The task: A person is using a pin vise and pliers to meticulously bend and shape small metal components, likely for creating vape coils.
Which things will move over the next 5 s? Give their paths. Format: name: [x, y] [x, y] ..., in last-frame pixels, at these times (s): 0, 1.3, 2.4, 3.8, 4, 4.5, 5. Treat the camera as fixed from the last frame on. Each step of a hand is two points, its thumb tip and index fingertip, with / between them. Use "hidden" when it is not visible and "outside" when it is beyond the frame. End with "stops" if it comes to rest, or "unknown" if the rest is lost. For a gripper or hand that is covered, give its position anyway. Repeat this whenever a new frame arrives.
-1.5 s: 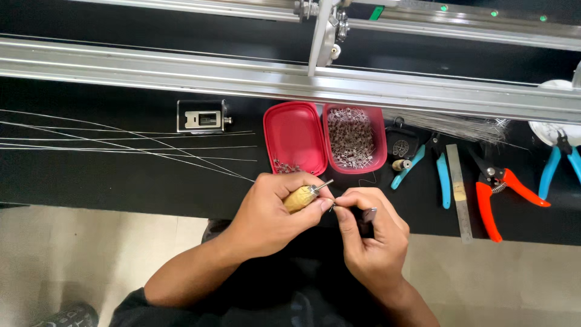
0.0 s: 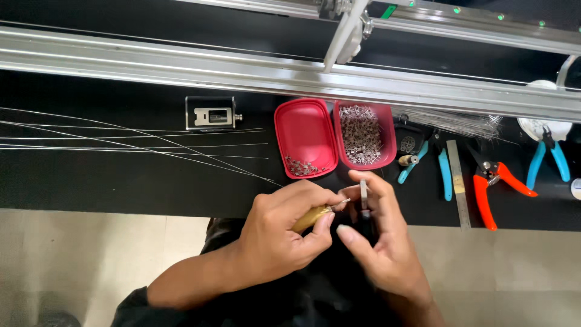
yellow-handled pin vise: [314, 216] [310, 221] [303, 213] [281, 169] [272, 162] [274, 168] [287, 190]
black-handled flat-nose pliers: [365, 207] [335, 217] [331, 215] [339, 231] [351, 222] [344, 196] [342, 189]
small wire coil: [343, 203] [328, 208] [326, 208] hidden hidden hidden hidden
left hand: [327, 213]/[336, 202] [319, 215]/[325, 204] [317, 215]/[326, 204] [289, 172]/[291, 166] [296, 159]/[295, 162] [301, 162]/[299, 174] [305, 186]/[314, 161]
right hand: [343, 229]/[352, 175] [339, 226]/[328, 214] [334, 217]/[328, 235] [327, 246]/[315, 217] [334, 233]/[329, 209] [319, 197]/[324, 192] [328, 185]/[328, 185]

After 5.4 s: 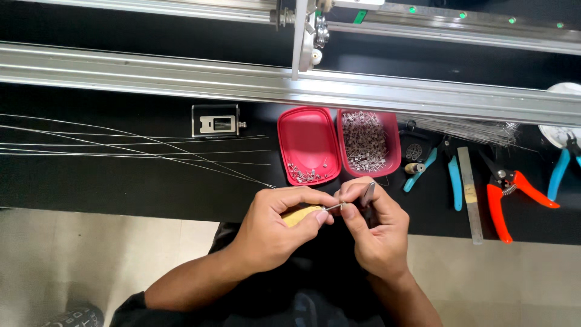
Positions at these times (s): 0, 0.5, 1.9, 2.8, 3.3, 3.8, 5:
yellow-handled pin vise: [304, 215] [305, 215] [310, 213] [311, 215] [309, 206] [317, 172] [312, 219]
black-handled flat-nose pliers: [367, 200] [356, 216] [338, 211] [338, 213] [355, 209] [356, 215] [391, 216]
small wire coil: [343, 204] [333, 199] [331, 201] [331, 207] [335, 198] hidden hidden
left hand: [325, 215]/[336, 204] [319, 209]/[327, 197] [323, 208]/[329, 197] [325, 214]/[332, 201] [326, 206]/[332, 193] [317, 176]/[306, 177] [336, 220]/[351, 210]
right hand: [346, 204]/[343, 203] [348, 225]/[342, 203] [342, 219]/[329, 210] [341, 219]/[332, 223] [361, 215]/[343, 223] [358, 223]/[345, 231] [359, 211]/[357, 210]

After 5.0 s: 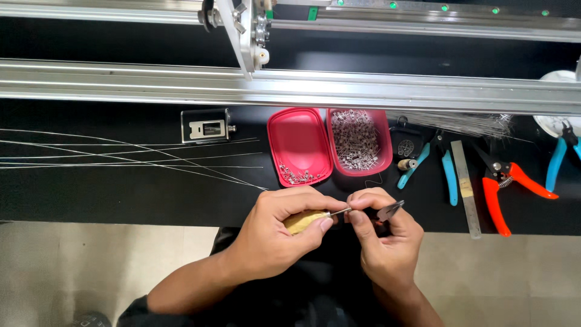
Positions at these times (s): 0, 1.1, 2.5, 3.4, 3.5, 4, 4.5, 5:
yellow-handled pin vise: [307, 220] [308, 212] [312, 216] [304, 175] [304, 174] [309, 171] [310, 172] [309, 181]
black-handled flat-nose pliers: [386, 213] [362, 218] [339, 213] [356, 217] [357, 217] [355, 216] stops
small wire coil: [350, 210] [332, 201] [333, 207] hidden hidden hidden hidden hidden
left hand: [331, 220]/[345, 209] [324, 208]/[332, 197] [326, 215]/[330, 201] [302, 181]/[295, 179] [299, 181]/[291, 182] [306, 179]/[294, 175] [304, 180]/[294, 177] [300, 181]/[297, 182]
right hand: [354, 209]/[352, 209] [349, 227]/[345, 201] [344, 222]/[331, 220] [362, 222]/[343, 229] [362, 224]/[344, 230] [358, 224]/[343, 232] [355, 226]/[341, 233] [351, 226]/[338, 231]

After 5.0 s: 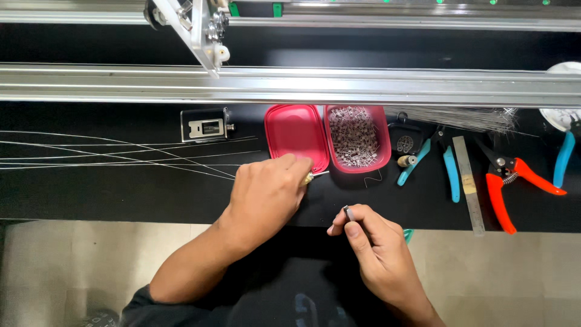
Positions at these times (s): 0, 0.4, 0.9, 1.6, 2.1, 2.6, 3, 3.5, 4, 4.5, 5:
yellow-handled pin vise: [309, 178] [305, 168] [302, 174] [301, 188] [319, 223] [321, 225] [319, 222] [314, 217] [325, 226] [318, 221] [321, 220]
black-handled flat-nose pliers: [350, 214] [350, 216] [350, 216] [375, 220] [404, 219] [402, 220] [396, 228] [358, 223] [349, 216] stops
small wire coil: hidden hidden hidden [335, 203] [363, 207] [363, 209] [360, 205] [336, 205] [338, 207] [340, 209] [344, 212]
left hand: [300, 179]/[296, 179] [302, 174]/[297, 169] [299, 173]/[292, 175] [331, 201]/[328, 203] [338, 221]/[355, 200] [340, 225]/[360, 208] [339, 221]/[357, 201] [328, 214]/[336, 199] [331, 214]/[342, 204] [330, 215]/[337, 205] [336, 221]/[343, 208]
right hand: [349, 223]/[337, 228] [348, 224]/[337, 229] [348, 225]/[337, 228] [340, 213]/[345, 201] [366, 209]/[370, 205] [367, 211]/[369, 207] [363, 207]/[366, 207] [345, 232]/[346, 206] [354, 224]/[337, 217] [351, 226]/[337, 211] [354, 226]/[344, 223]

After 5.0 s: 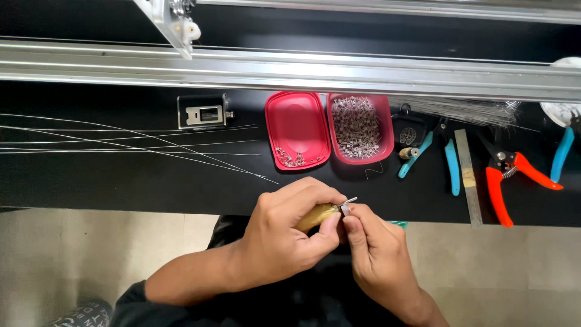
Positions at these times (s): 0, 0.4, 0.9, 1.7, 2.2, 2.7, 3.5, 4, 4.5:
yellow-handled pin vise: [319, 214] [314, 212] [318, 187] [295, 161] [284, 156] [295, 156] [290, 170] [305, 184] [316, 220]
black-handled flat-nose pliers: [346, 212] [347, 211] [365, 216] [347, 222] [351, 221] [350, 223] [356, 178] [366, 194] [393, 208]
small wire coil: [342, 206] [339, 203] [341, 182] hidden hidden hidden hidden hidden hidden
small wire coil: hidden hidden hidden hidden hidden hidden [322, 170] [347, 185] [362, 207]
left hand: [334, 215]/[341, 203] [330, 211]/[338, 200] [332, 191]/[341, 182] [300, 163]/[296, 160] [292, 157]/[295, 152] [299, 163]/[296, 155] [316, 165]/[319, 162] [326, 183]/[330, 158] [336, 222]/[356, 208]
right hand: [351, 220]/[341, 217] [352, 218]/[339, 218] [348, 231]/[344, 214] [333, 236]/[325, 211] [336, 235]/[327, 211] [336, 234]/[327, 213] [328, 173]/[328, 169] [357, 191]/[353, 186] [365, 206]/[364, 205]

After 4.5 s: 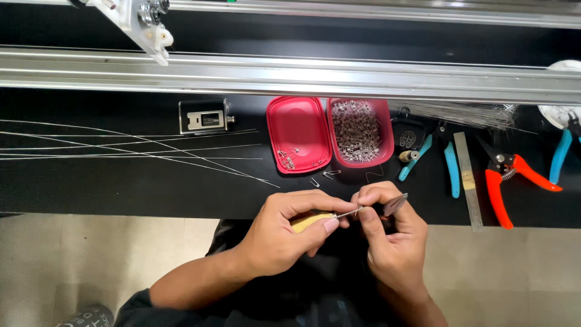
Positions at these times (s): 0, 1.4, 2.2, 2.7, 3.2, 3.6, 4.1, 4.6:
yellow-handled pin vise: [314, 221] [303, 217] [302, 215] [305, 213] [305, 212] [307, 208] [323, 181] [336, 182]
black-handled flat-nose pliers: [391, 208] [337, 210] [331, 210] [337, 207] [341, 207] [354, 207] [387, 213] [384, 217]
small wire coil: [360, 208] [327, 203] [324, 201] [329, 201] [332, 202] [334, 200] hidden hidden
left hand: [334, 223]/[354, 209] [317, 211]/[326, 196] [315, 210]/[322, 197] [322, 211]/[329, 199] [323, 212]/[330, 199] [324, 210]/[331, 196] [324, 185]/[331, 176] [328, 178]/[321, 186]
right hand: [364, 206]/[362, 206] [340, 219]/[329, 206] [337, 220]/[326, 210] [340, 214]/[331, 215] [345, 214]/[332, 214] [360, 209]/[338, 223] [373, 219]/[369, 220] [369, 221]/[367, 221]

